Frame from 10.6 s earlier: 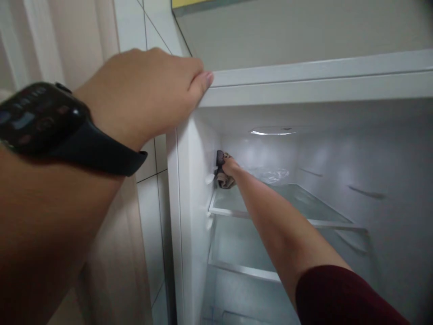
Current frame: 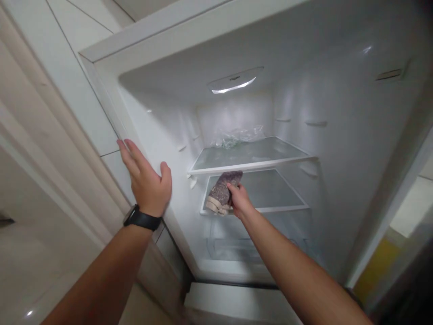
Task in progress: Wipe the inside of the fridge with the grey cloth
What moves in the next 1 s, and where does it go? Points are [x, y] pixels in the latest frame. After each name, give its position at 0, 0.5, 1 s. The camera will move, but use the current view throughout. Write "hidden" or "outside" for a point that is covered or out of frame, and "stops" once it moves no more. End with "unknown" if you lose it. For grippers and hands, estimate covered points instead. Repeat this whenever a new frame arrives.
grey patterned cloth: [223, 191] [213, 188] [203, 185]

